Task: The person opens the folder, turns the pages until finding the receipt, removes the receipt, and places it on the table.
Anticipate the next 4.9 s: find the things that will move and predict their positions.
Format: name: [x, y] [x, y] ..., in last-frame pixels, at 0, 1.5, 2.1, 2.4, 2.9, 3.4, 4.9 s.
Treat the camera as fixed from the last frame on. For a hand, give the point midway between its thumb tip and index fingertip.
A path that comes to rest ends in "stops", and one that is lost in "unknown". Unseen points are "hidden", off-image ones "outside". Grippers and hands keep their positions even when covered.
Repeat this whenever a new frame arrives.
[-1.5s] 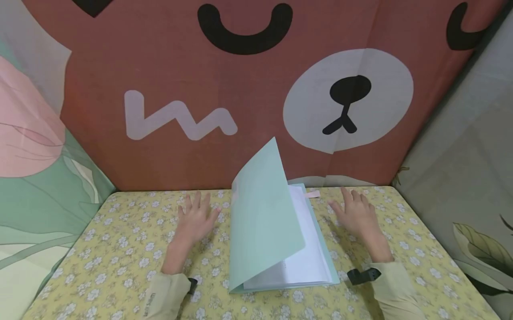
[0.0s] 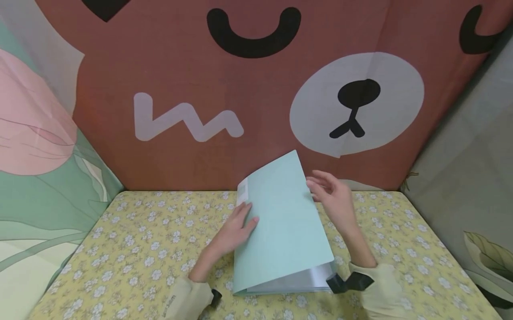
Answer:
mint green folder: [281, 231] [269, 229] [263, 229] [253, 232] [242, 236] [232, 236] [237, 240]
right hand: [311, 177] [288, 183] [267, 197] [253, 207] [235, 221] [253, 213] [310, 191]

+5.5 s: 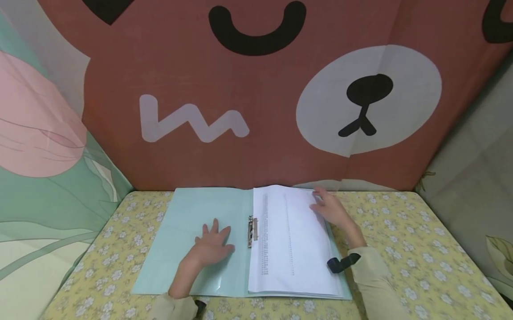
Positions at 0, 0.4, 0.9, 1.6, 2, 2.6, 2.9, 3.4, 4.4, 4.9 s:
white sheet with sideways print: [290, 240] [290, 240] [289, 240] [291, 236] [287, 230] [248, 227] [227, 239] [219, 244] [225, 237] [225, 238]
left hand: [231, 238] [235, 239] [236, 238] [232, 238] [234, 236] [229, 225] [223, 219] [205, 227] [202, 234] [239, 231]
right hand: [315, 196] [313, 198] [311, 199] [317, 191] [304, 189] [267, 186] [241, 191] [222, 195] [309, 186] [318, 199]

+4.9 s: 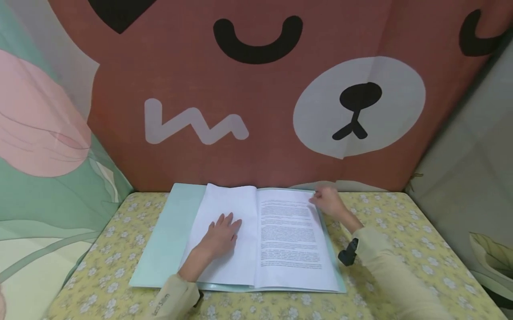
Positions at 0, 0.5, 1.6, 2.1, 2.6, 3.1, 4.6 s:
white sheet with dense paragraphs: [293, 237] [293, 237] [292, 237] [292, 235] [292, 234] [292, 231] [239, 228]
left hand: [239, 229] [239, 232] [227, 233] [218, 237] [216, 239] [212, 237] [215, 212]
right hand: [314, 198] [310, 198] [311, 196] [317, 195] [314, 195] [304, 189] [254, 184]

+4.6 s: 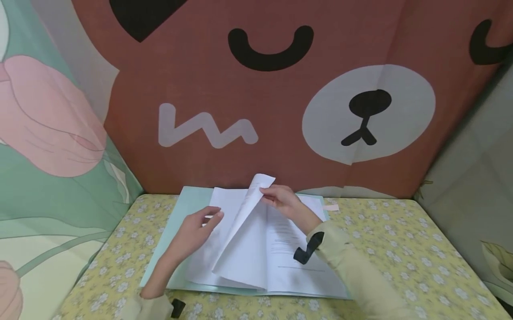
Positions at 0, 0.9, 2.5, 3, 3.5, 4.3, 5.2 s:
white sheet with dense paragraphs: [247, 231] [239, 238] stops
white sheet with short text lines: [295, 247] [295, 247] [295, 247] [295, 247] [295, 247] [300, 242] [301, 239]
left hand: [225, 214] [221, 223] [209, 241] [217, 242] [225, 246] unknown
right hand: [262, 188] [248, 193] [320, 204] [322, 205] [319, 206] [316, 208] [321, 192]

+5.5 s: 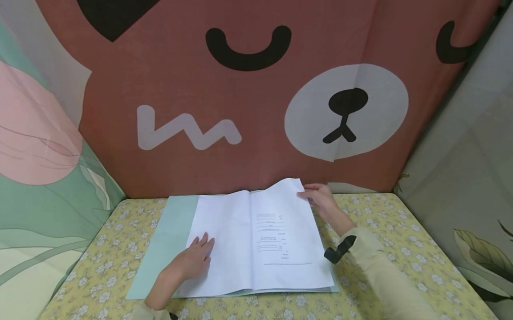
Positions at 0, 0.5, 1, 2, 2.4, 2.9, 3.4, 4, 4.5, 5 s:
white sheet with short text lines: [287, 236] [286, 234] [283, 231] [247, 231] [231, 234] [222, 234] [221, 238] stops
left hand: [213, 249] [213, 249] [213, 249] [215, 235] [216, 218] [202, 220] [196, 238] [195, 244] [197, 243] [209, 244]
right hand: [302, 189] [294, 185] [282, 184] [248, 183] [237, 184] [241, 181] [273, 191] [300, 196] [305, 198] [304, 198]

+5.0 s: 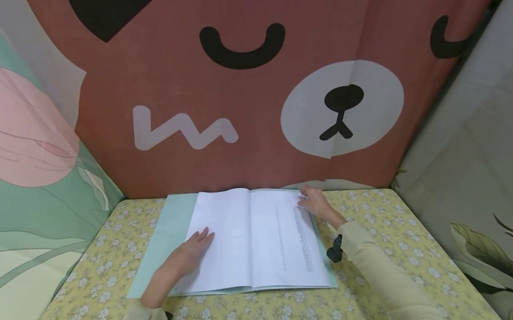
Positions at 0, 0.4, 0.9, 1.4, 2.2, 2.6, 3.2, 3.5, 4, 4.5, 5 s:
white sheet with sideways print: [286, 237] [286, 237] [286, 237] [286, 237] [284, 235] [284, 235] [283, 234] [284, 234] [284, 234] [283, 233] [277, 231]
right hand: [301, 195] [302, 196] [300, 198] [300, 199] [298, 202] [296, 194] [301, 191] [302, 189] [303, 185] [293, 185] [280, 177]

